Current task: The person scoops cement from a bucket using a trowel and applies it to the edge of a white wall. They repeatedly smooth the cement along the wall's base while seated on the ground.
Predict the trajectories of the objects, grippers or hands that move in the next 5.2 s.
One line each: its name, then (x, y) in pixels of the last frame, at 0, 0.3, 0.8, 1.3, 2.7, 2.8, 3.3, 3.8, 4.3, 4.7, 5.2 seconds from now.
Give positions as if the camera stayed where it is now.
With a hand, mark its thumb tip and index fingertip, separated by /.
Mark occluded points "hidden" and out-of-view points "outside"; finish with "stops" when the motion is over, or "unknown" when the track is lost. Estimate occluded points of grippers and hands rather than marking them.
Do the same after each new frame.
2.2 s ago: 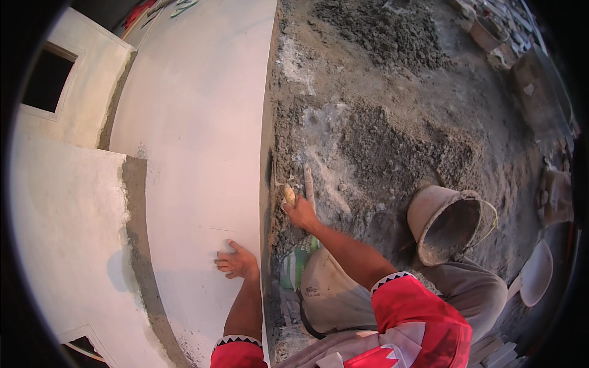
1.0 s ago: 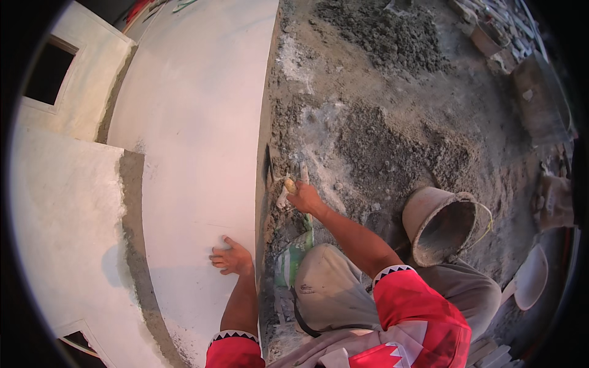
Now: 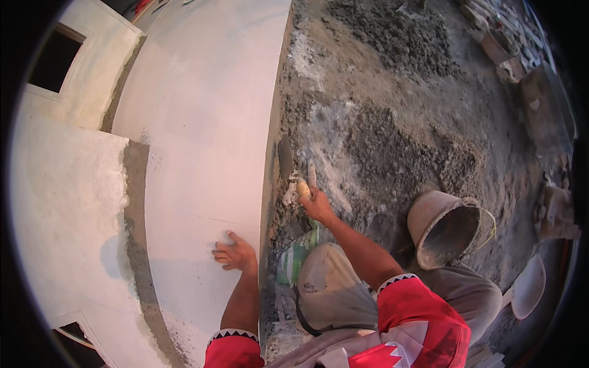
trowel with wooden handle: (291, 173) (287, 182) (284, 160) (292, 182) (301, 199) (306, 180) (290, 185) (289, 198) (279, 204) (314, 201) (351, 171)
left hand: (230, 232)/(218, 245) (230, 232)/(218, 245) (230, 232)/(218, 246) (230, 231)/(218, 245) (235, 230)/(221, 243) (234, 229)/(221, 243) (231, 231)/(218, 245) (230, 230)/(218, 244) (230, 230)/(217, 244) (230, 215)/(219, 229) (230, 226)/(220, 240)
right hand: (297, 197)/(305, 190) (295, 204)/(303, 198) (290, 176)/(299, 174) (290, 202)/(297, 205) (301, 223)/(302, 229) (307, 202)/(310, 208) (301, 201)/(309, 197) (294, 221)/(304, 218) (284, 222)/(295, 220) (312, 227)/(321, 221) (324, 198)/(337, 196)

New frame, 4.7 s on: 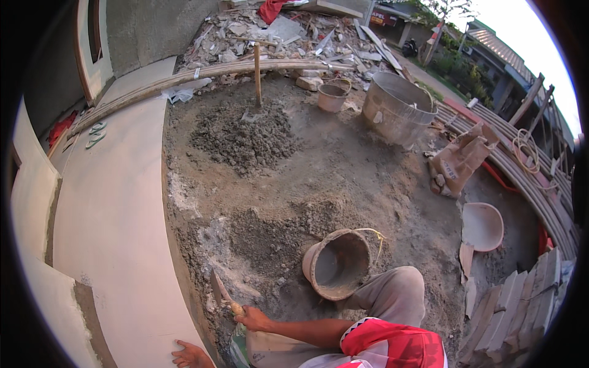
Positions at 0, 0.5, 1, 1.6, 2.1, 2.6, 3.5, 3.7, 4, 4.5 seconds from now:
trowel with wooden handle: (225, 298) (237, 265) (215, 291) (205, 278) (208, 312) (206, 301) (208, 254) (209, 263) (211, 273) (205, 291)
right hand: (233, 316)/(241, 311) (228, 291)/(237, 287) (227, 305)/(231, 303) (215, 297)/(219, 298) (218, 325)/(223, 324) (218, 321)/(223, 318) (219, 268)/(221, 256) (223, 274)/(223, 261) (224, 283)/(221, 287) (213, 296)/(219, 303)

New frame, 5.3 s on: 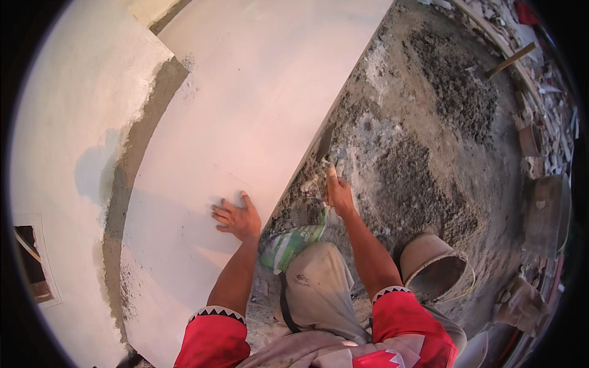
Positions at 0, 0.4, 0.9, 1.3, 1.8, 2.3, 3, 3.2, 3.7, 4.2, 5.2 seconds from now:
trowel with wooden handle: (327, 157) (327, 156) (304, 175) (333, 158) (321, 153) (313, 170) (367, 205) (338, 194) (310, 179) (303, 193) (309, 190)
right hand: (329, 170)/(325, 179) (328, 168)/(322, 176) (302, 198)/(299, 203) (316, 176)/(317, 178) (308, 164)/(303, 171) (295, 182)/(292, 187) (338, 198)/(346, 201) (310, 212)/(317, 211) (298, 189)/(297, 193) (293, 205)/(284, 212) (312, 200)/(298, 204)

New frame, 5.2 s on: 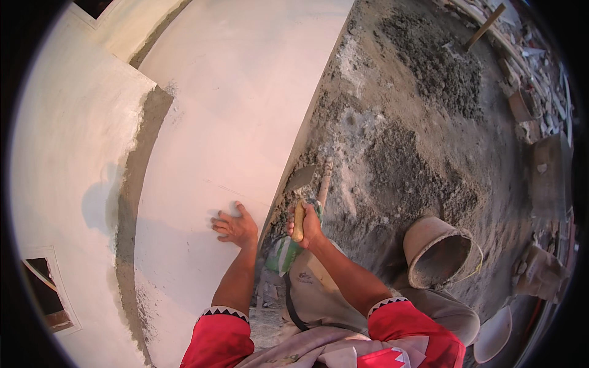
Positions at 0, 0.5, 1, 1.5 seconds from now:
trowel with wooden handle: (300, 191) (298, 185) (283, 200) (327, 196)
right hand: (305, 200)/(292, 207) (295, 201)/(292, 209) (286, 209)/(286, 216) (322, 215)/(323, 219)

